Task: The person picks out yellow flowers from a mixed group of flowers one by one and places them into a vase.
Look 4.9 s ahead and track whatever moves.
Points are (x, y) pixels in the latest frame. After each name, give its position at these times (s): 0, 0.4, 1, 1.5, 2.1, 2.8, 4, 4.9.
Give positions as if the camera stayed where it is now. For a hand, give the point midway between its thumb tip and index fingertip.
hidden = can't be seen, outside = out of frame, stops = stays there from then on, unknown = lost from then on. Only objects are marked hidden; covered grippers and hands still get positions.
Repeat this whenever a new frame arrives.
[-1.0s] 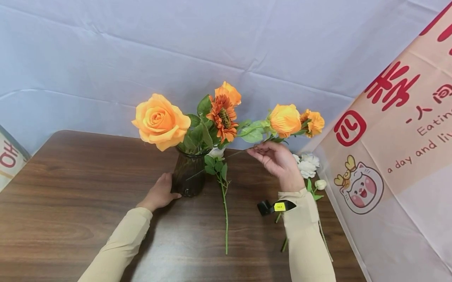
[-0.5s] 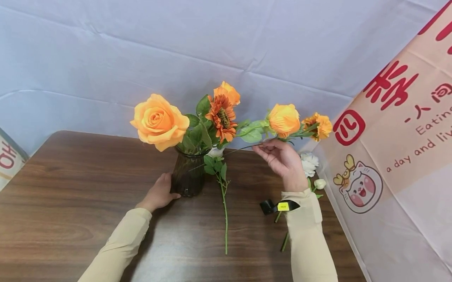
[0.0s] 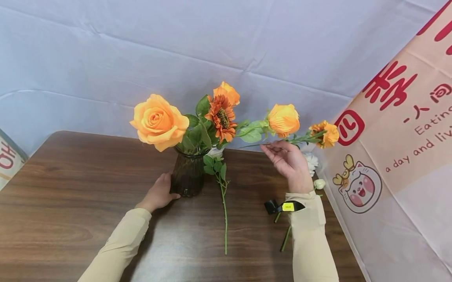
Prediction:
orange carnation with green stem: (324, 134) (324, 135) (324, 134) (329, 132) (335, 126) (331, 122) (318, 120) (307, 122)
right hand: (280, 142) (279, 138) (279, 137) (277, 138) (273, 136) (263, 139) (251, 140) (241, 143)

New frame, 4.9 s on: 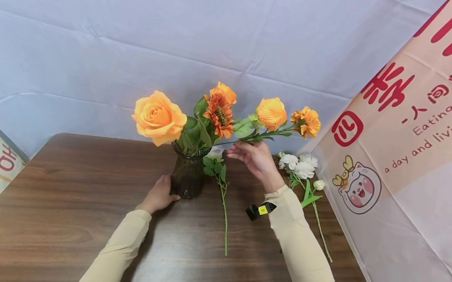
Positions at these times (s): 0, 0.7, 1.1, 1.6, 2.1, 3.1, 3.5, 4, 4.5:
orange carnation with green stem: (305, 122) (296, 115) (291, 112) (283, 110) (278, 111) stops
right hand: (241, 143) (230, 143) (226, 144) (220, 146) (216, 146) (222, 151) (224, 151) (226, 151) (229, 154)

